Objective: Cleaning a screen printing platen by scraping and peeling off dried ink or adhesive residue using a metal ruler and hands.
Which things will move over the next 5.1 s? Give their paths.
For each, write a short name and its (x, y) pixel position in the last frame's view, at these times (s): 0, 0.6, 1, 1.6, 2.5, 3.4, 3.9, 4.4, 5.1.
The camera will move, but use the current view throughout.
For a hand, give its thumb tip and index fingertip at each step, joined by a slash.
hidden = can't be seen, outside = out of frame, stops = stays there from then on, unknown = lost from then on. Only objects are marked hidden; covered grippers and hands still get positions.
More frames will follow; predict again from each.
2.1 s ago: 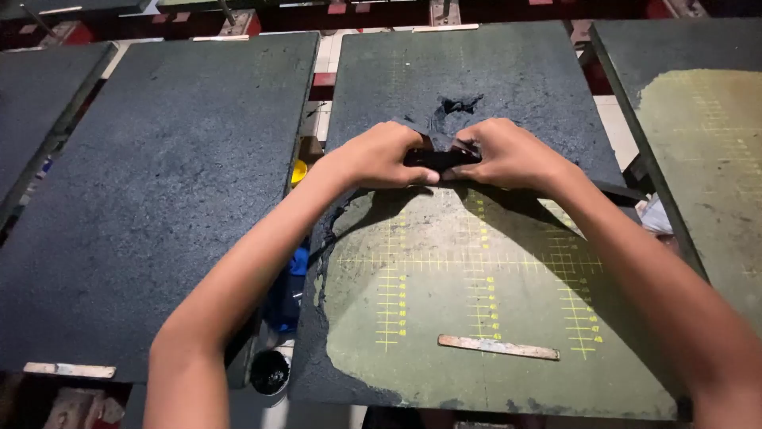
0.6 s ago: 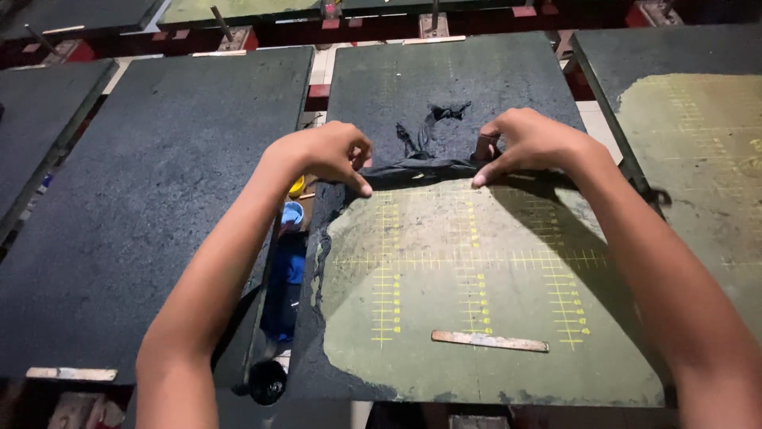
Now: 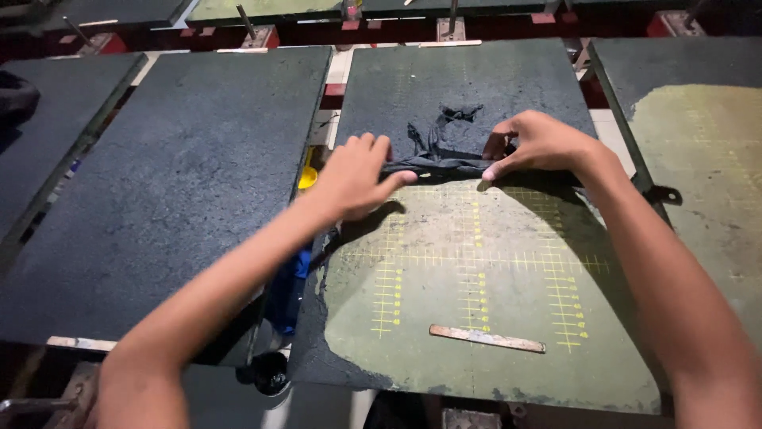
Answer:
long metal ruler: (569, 174) (562, 148) (472, 151) stops
wad of peeled black residue: (438, 168) (450, 163) (460, 142) (438, 136) (484, 94) (505, 106) (508, 128) (518, 150) (604, 99)
left hand: (416, 178)/(389, 164) (424, 160)/(397, 172) (491, 134)/(430, 136) (397, 125)/(432, 113) (473, 169)/(440, 93) (456, 169)/(462, 153) (457, 169)/(447, 170) stops
right hand: (485, 183)/(490, 165) (475, 123)/(487, 155) (488, 106)/(513, 143) (464, 128)/(465, 111) (484, 94)/(463, 134) (485, 76)/(478, 133) (486, 176)/(496, 154) (535, 179)/(551, 168) (583, 146)/(601, 142)

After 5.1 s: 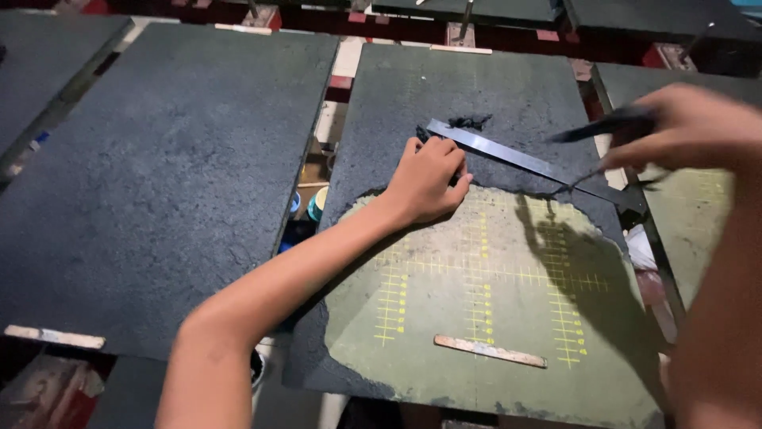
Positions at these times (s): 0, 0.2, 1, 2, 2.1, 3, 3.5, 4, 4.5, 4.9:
wad of peeled black residue: (625, 123) (651, 109) (480, 129) (434, 93) (430, 86) (462, 89) (476, 84) (452, 105) (456, 114) (469, 123)
left hand: (468, 177)/(455, 178) (488, 176)/(467, 168) (510, 149)/(531, 85) (410, 27)/(429, 77) (410, 41)/(444, 61) (496, 103)/(479, 14) (487, 111)/(493, 57) (438, 108)/(436, 117) (457, 109)/(463, 102) (469, 117)/(469, 121)
right hand: (600, 167)/(616, 164) (615, 154)/(631, 148) (519, 150)/(493, 148) (442, 65)/(427, 32) (437, 67)/(426, 22) (471, 11)/(419, 22) (502, 16)/(487, 71) (477, 34)/(419, 104) (466, 102)/(430, 94) (489, 126)/(454, 114)

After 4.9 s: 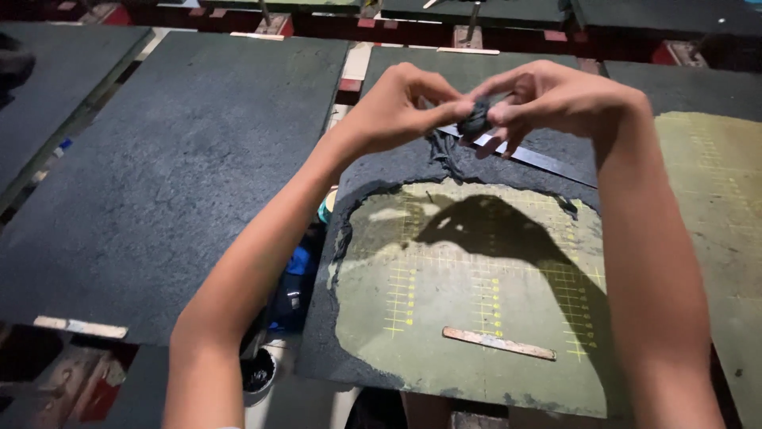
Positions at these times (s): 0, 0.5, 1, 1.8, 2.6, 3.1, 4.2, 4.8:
long metal ruler: (542, 162) (542, 162) (542, 162) (542, 162) (550, 175) (658, 199) (591, 262) (629, 267)
wad of peeled black residue: (475, 118) (489, 124) (466, 121) (432, 169) (448, 97) (445, 115) stops
left hand: (474, 111)/(474, 116) (492, 146)/(502, 113) (478, 101)/(471, 102) (458, 211)/(431, 173) (458, 120)/(455, 73) (481, 195)/(476, 178) (488, 170)/(468, 164) (486, 169)/(464, 164)
right hand: (495, 121)/(461, 111) (493, 107)/(477, 118) (473, 101)/(457, 119) (558, 93)/(557, 93) (596, 213)/(607, 204) (705, 251)/(690, 208) (526, 241)/(511, 213) (552, 237)/(517, 212)

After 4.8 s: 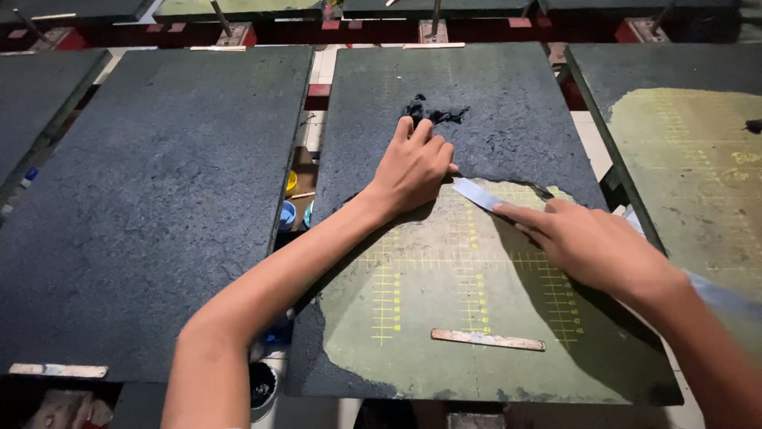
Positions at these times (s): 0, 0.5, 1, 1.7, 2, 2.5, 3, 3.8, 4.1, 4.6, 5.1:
long metal ruler: (601, 250) (618, 249) (618, 244) (640, 243) (652, 243) (670, 244) (662, 259) (569, 329) (562, 321) (580, 277) (592, 241)
left hand: (458, 164)/(435, 161) (470, 195)/(473, 172) (463, 169)/(462, 162) (468, 166)/(458, 163) (478, 189)/(482, 176) (465, 172)/(469, 164) (487, 143)/(469, 155) (472, 167)/(463, 164) (482, 166)/(465, 163) (477, 163)/(463, 162) (470, 177)/(475, 169)
right hand: (526, 227)/(491, 205) (574, 232)/(529, 211) (536, 227)/(497, 207) (595, 233)/(539, 191) (645, 208)/(589, 171) (626, 213)/(571, 186) (600, 238)/(558, 208) (512, 264)/(497, 233) (500, 251)/(484, 224) (510, 237)/(503, 213) (522, 213)/(508, 187)

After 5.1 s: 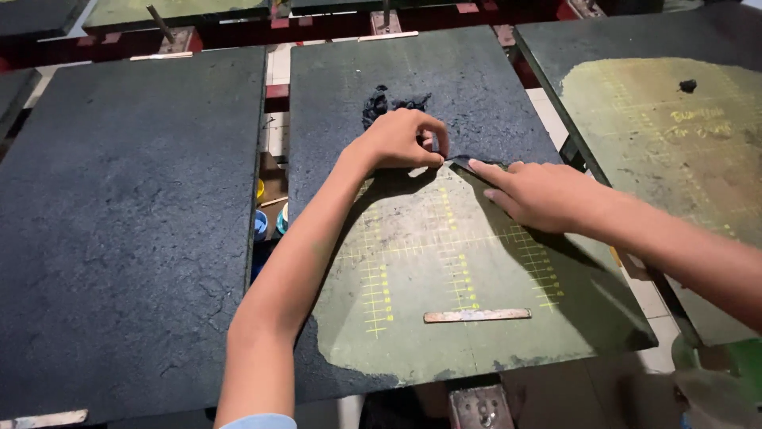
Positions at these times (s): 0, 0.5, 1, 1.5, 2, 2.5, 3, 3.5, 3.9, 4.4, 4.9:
long metal ruler: (560, 209) (541, 262) (531, 275) (540, 290) (597, 279) (631, 276) (640, 269) (645, 274) (625, 275) (573, 278) (596, 283)
left hand: (439, 162)/(444, 154) (444, 151)/(426, 152) (445, 150)/(425, 154) (443, 150)/(423, 158) (444, 157)/(457, 138) (445, 151)/(434, 158) (488, 172)/(483, 156) (479, 154)/(475, 150) (482, 151)/(469, 147) (485, 149)/(469, 146) (483, 144)/(465, 146)
right hand: (493, 190)/(477, 167) (454, 177)/(471, 188) (452, 178)/(470, 194) (460, 200)/(474, 199) (503, 174)/(515, 192) (539, 157)/(537, 146) (537, 170)/(531, 167) (547, 169)/(538, 161) (518, 183)/(511, 183) (498, 180)/(513, 193) (519, 194)/(529, 209)

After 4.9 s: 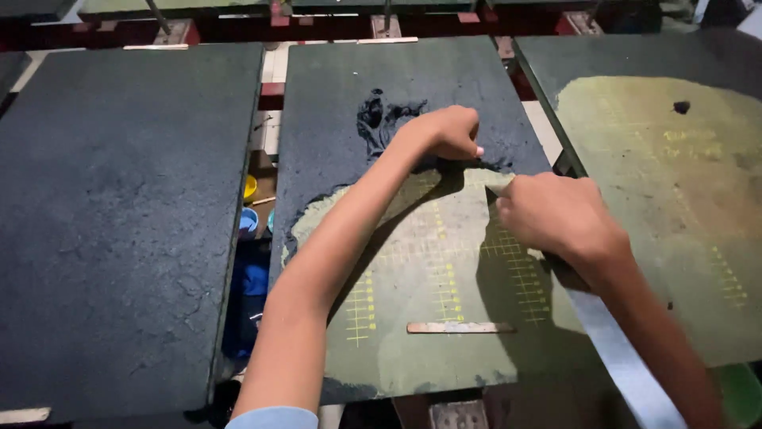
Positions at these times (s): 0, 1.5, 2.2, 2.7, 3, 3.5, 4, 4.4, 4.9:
long metal ruler: (583, 300) (551, 296) (530, 294) (492, 283) (475, 268) (488, 266) (480, 261) (470, 268) (485, 276)
left hand: (478, 154)/(460, 155) (495, 163)/(485, 158) (403, 198)/(409, 154) (373, 172)/(365, 165) (370, 172)/(359, 164) (361, 165)/(360, 167) (367, 160)/(361, 168) stops
right hand: (511, 207)/(520, 222) (447, 218)/(445, 210) (444, 240)/(426, 202) (408, 233)/(405, 207) (384, 220)/(372, 204) (403, 209)/(390, 199) (394, 199)/(386, 191) (381, 212)/(372, 203) (395, 216)/(387, 204)

